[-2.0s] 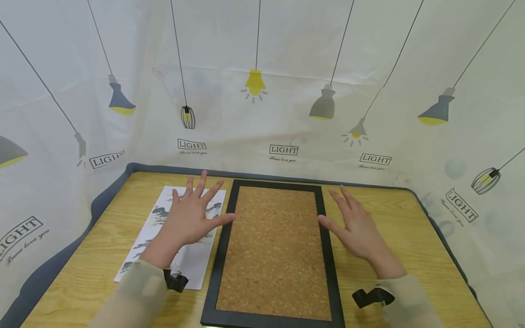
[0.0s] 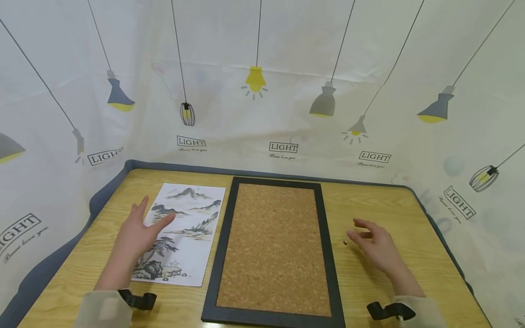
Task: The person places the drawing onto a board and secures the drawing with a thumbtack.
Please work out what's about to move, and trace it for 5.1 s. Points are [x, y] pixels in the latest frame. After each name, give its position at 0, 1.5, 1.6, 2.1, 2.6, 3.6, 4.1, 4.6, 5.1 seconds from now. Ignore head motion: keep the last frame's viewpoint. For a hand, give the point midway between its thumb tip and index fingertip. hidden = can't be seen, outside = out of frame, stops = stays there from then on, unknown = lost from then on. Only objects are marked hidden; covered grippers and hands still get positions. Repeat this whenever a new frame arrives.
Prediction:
landscape drawing on white paper: [176, 229] [175, 227] [175, 227] [176, 227] [174, 222] [188, 211] [210, 216] [227, 221] [243, 227]
small metal thumbtack: [345, 242] [343, 244] [343, 244] [345, 242] [352, 238] [366, 221] [366, 209] [362, 197] [356, 188]
left hand: [165, 203] [155, 224] [154, 225] [151, 226] [145, 221] [158, 213] [181, 216] [197, 220] [213, 224]
right hand: [346, 222] [340, 239] [340, 239] [342, 237] [349, 233] [362, 215] [362, 204] [358, 193] [352, 185]

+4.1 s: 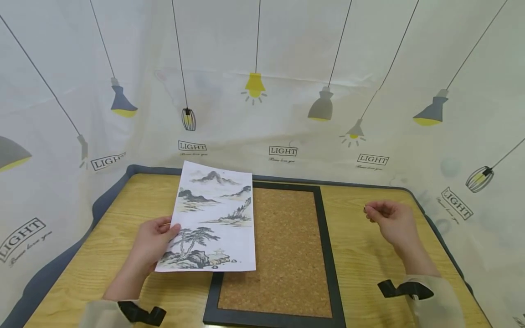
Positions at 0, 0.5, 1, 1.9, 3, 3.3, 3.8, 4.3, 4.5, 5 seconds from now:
landscape drawing on white paper: [212, 218] [228, 223] [244, 229] [261, 233] [271, 237] [273, 238] stops
small metal thumbtack: [364, 210] [360, 198] [354, 189] [342, 180] [323, 178] [318, 178] [310, 181] [303, 183] [300, 184] [294, 186]
left hand: [183, 219] [198, 222] [214, 226] [231, 229] [242, 231] stops
right hand: [361, 205] [357, 194] [350, 186] [339, 178] [321, 177] [317, 176] [309, 178] [303, 180] [300, 182] [293, 184]

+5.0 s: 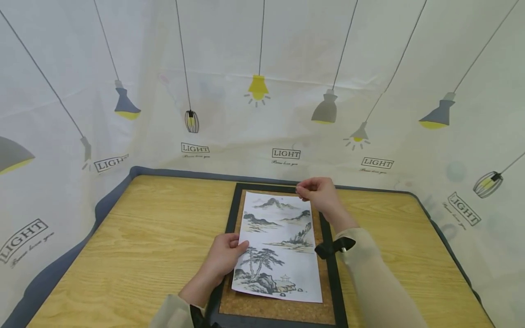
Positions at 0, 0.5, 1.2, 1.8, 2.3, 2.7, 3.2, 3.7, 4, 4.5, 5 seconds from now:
small metal thumbtack: [297, 190] [294, 193] [288, 197] [287, 199] stops
right hand: [296, 187] [293, 190] [288, 194] [287, 197] [286, 198] [287, 198] [287, 199] [287, 199] [287, 200] [287, 199] [294, 196]

